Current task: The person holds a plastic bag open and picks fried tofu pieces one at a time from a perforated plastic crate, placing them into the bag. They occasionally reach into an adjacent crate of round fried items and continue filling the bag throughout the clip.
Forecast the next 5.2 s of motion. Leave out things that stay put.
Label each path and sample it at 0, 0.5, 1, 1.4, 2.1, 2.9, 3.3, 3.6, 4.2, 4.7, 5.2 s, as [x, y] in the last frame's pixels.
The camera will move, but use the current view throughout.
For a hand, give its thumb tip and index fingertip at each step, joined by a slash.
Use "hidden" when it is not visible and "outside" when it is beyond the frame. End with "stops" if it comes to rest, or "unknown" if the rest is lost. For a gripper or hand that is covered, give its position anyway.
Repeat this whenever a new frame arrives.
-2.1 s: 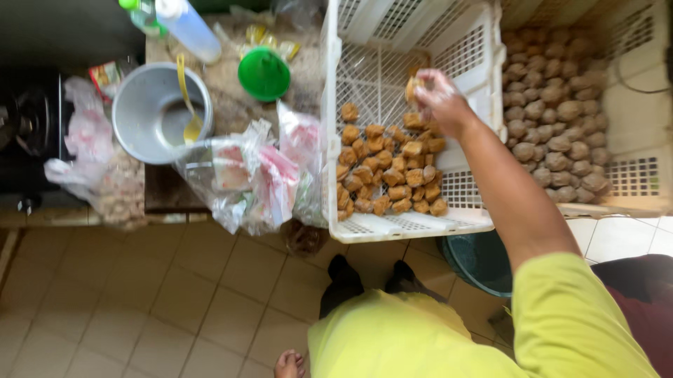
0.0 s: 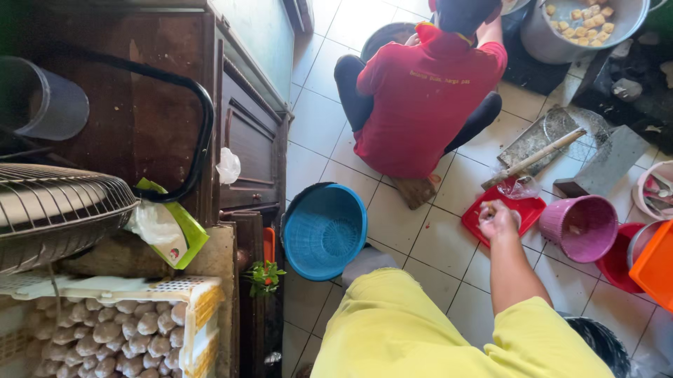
right hand: [485, 191]/[486, 191] [507, 187]/[506, 185] [434, 234]/[432, 226] [408, 337]/[401, 324] outside outside outside outside outside outside outside

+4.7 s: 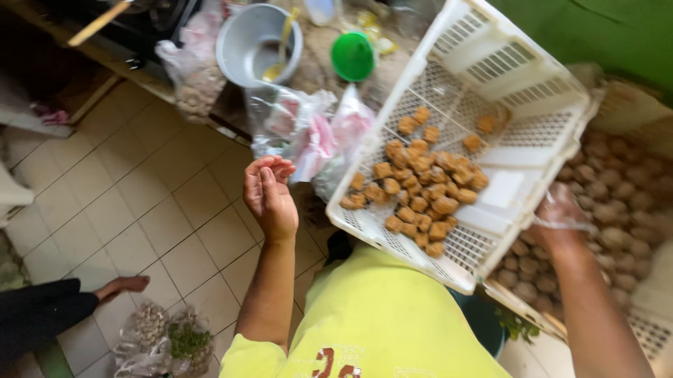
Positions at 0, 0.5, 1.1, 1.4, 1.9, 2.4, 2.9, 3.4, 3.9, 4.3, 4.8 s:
white plastic bag with red print: [314, 144] [314, 144] [314, 144] [314, 144] [314, 144] [311, 119] [302, 138] [311, 126] [306, 132] [316, 109] [388, 141]
clear packet of plastic bags: [282, 121] [282, 119] [287, 127] [285, 123] [279, 121] [283, 114] [275, 109] [273, 108] [268, 106] [272, 107] [281, 109]
handful of fried tofu pieces: hidden [574, 201] [560, 178] [464, 120] [509, 122] stops
left hand: [269, 169]/[274, 161] [310, 163]/[294, 137] [356, 122]/[345, 102] [346, 107]/[347, 105] [311, 171]/[304, 152] [302, 121]/[299, 116] [312, 104]/[312, 123] [309, 126]/[309, 126] [302, 125]/[300, 116] [324, 151]/[317, 131] [322, 156]/[324, 130]
right hand: [523, 202]/[531, 187] [558, 192]/[564, 181] [564, 155]/[554, 149] [473, 107]/[484, 95] [501, 198]/[516, 186] [395, 174]/[403, 159] [316, 123]/[321, 106] [333, 108]/[335, 106] [320, 116]/[316, 109] [321, 111]/[320, 109] [430, 137]/[425, 138]

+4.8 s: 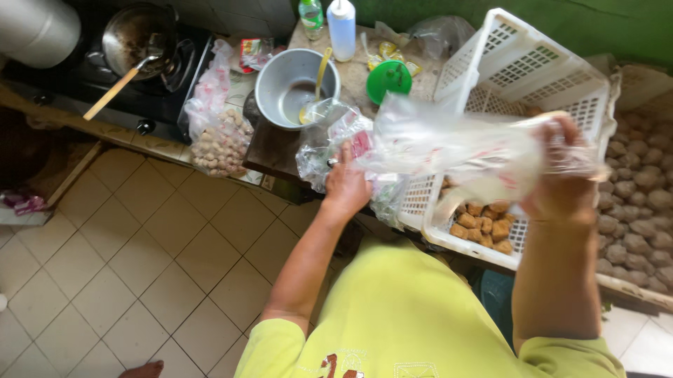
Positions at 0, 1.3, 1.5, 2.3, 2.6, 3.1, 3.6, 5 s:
white plastic bag with red print: [463, 152] [444, 277] [379, 325] [267, 322] [313, 339] [448, 308] [463, 302] [455, 291]
clear packet of plastic bags: [331, 145] [533, 155] [533, 155] [533, 155] [533, 155] hidden hidden hidden
left hand: [369, 183]/[366, 158] [420, 297]/[423, 267] [325, 325]/[318, 295] [242, 339]/[244, 329] [302, 347]/[300, 342] [429, 319]/[434, 303] [436, 316]/[444, 296] [431, 302]/[440, 287]
right hand: [511, 140]/[501, 143] [555, 200]/[553, 187] [563, 195]/[562, 183] [498, 148]/[499, 129] [550, 164]/[551, 147] [645, 178]/[652, 170] [625, 142]/[626, 136] [619, 179]/[625, 169]

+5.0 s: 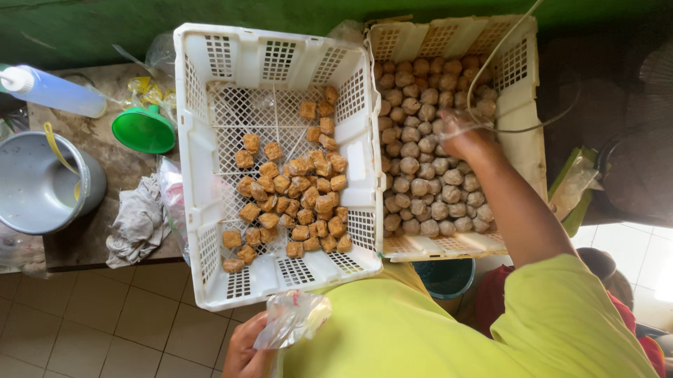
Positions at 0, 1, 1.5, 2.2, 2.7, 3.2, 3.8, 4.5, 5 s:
white plastic bag with red print: [291, 319] [265, 336] [256, 354] [258, 346] [258, 343] [256, 350] [263, 347] [278, 338] [239, 288]
fried tofu piece: hidden [366, 117] [268, 109] hidden hidden hidden hidden hidden hidden
left hand: [275, 338]/[283, 317] [255, 357]/[265, 336] [245, 375]/[256, 355] [248, 368]/[256, 349] [246, 366]/[258, 349] [243, 374]/[254, 354] [250, 369]/[261, 349] [253, 362]/[264, 335] [220, 306]/[226, 297]
right hand: [433, 124]/[438, 110] [350, 128]/[352, 117] [294, 119]/[289, 93] [318, 129]/[309, 112] [286, 123]/[287, 107] [305, 164]/[292, 152] [243, 177]/[255, 166] [320, 119]/[313, 110] [343, 147]/[343, 131]

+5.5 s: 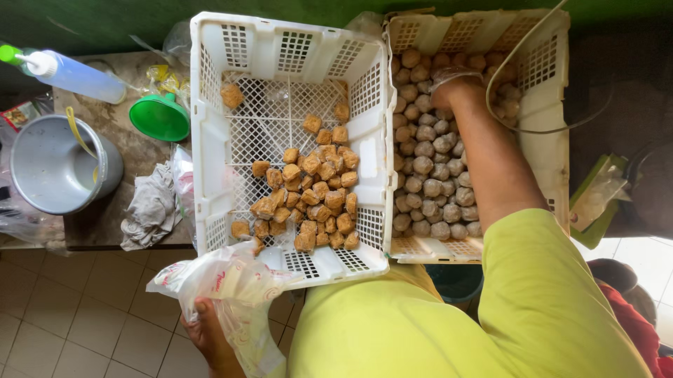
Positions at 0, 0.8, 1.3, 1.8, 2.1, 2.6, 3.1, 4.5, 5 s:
white plastic bag with red print: [231, 289] [244, 282] [253, 277] [252, 279] [235, 281] [222, 285] [216, 289] [230, 283] [219, 290]
fried tofu piece: hidden [438, 93] [352, 108] [241, 119] stops
left hand: [199, 299]/[205, 292] [216, 288]/[210, 278] [231, 280]/[233, 267] [224, 280]/[222, 273] [205, 281]/[205, 270] [194, 282]/[193, 272] [191, 281]/[191, 270] [207, 282]/[211, 278] [192, 285]/[192, 275]
right hand: [442, 95]/[441, 90] [431, 96]/[442, 80] [360, 96]/[350, 91] [297, 124]/[295, 109] [461, 153]/[468, 133] [455, 68]/[475, 62] [462, 83]/[473, 65] [422, 171]/[430, 139] [482, 132]/[494, 101]

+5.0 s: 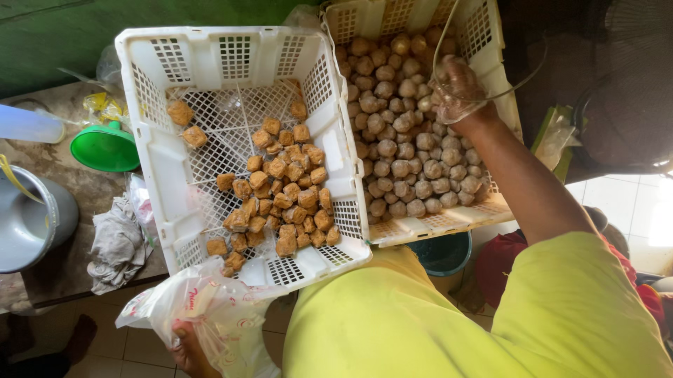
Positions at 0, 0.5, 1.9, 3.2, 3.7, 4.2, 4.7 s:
white plastic bag with red print: [205, 313] [199, 313] [232, 294] [230, 297] outside outside outside
left hand: [175, 314]/[173, 304] [175, 315]/[174, 306] [200, 295]/[199, 281] [196, 305]/[197, 292] outside outside outside
right hand: [434, 105]/[439, 73] [429, 137]/[426, 126] [360, 118]/[352, 106] [419, 133]/[422, 126] [290, 127]/[285, 104] [281, 330]/[263, 324] [301, 281]/[305, 271]

